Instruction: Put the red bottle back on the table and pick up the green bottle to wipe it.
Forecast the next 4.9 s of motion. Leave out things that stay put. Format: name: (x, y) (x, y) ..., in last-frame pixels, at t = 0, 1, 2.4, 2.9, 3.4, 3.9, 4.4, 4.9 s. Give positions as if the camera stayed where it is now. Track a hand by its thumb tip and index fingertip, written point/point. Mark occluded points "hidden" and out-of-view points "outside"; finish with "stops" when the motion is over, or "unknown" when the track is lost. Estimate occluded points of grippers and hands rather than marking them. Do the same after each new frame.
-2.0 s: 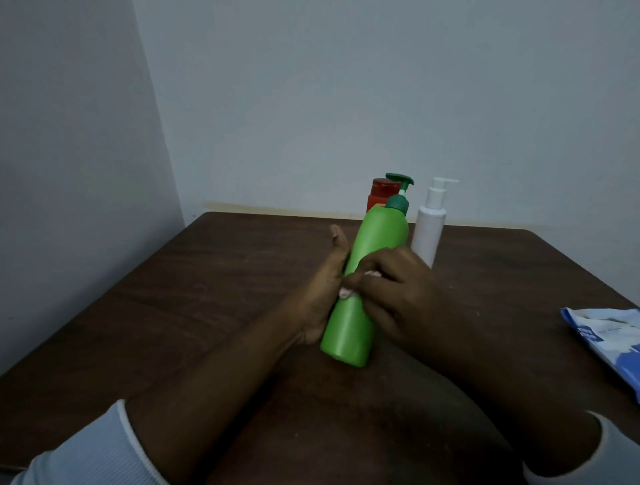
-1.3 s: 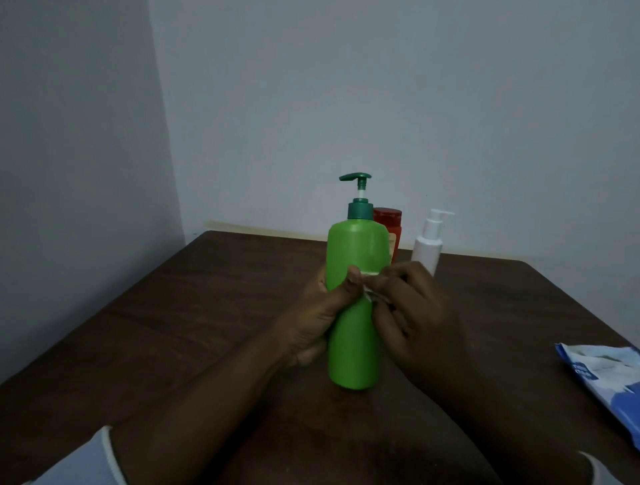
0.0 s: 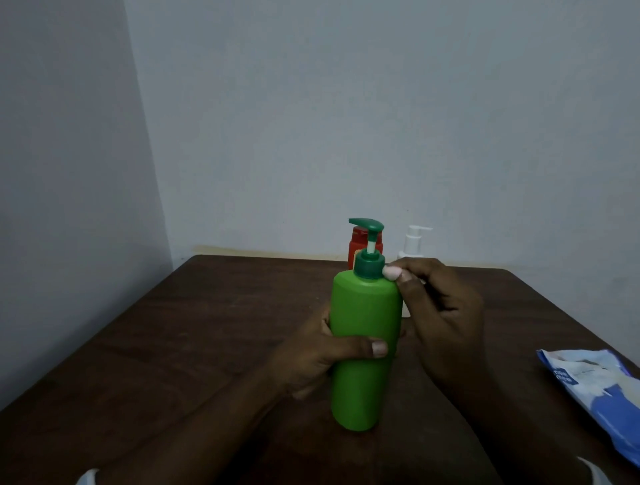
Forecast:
white wet wipe: (394, 272) (384, 271) (365, 261) (398, 256) (373, 243) (395, 258) (378, 255) (366, 242)
left hand: (388, 342)/(392, 301) (391, 338)/(373, 284) (391, 334)/(378, 282) (397, 340)/(382, 291) stops
right hand: (399, 275)/(387, 273) (398, 278)/(389, 268) (381, 269)/(380, 255) (389, 235)/(375, 231) (391, 240)/(369, 238) (402, 249)/(402, 261) (393, 269)/(389, 251) (380, 238)/(359, 237)

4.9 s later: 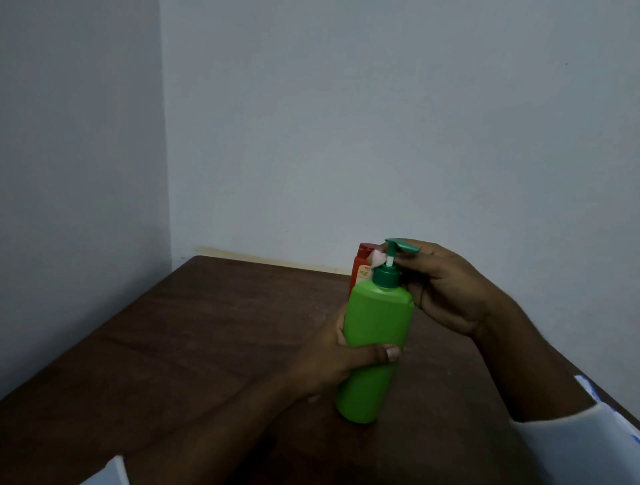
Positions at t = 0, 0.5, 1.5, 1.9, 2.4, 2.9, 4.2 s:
white wet wipe: (378, 258) (407, 276) (394, 238) (418, 256) (419, 265) (377, 261) (402, 271)
right hand: (391, 255)/(373, 253) (409, 278)/(395, 281) (401, 227)/(385, 229) (421, 236)/(407, 240) (429, 252)/(418, 249) (407, 260)/(397, 247) (408, 279)/(406, 267)

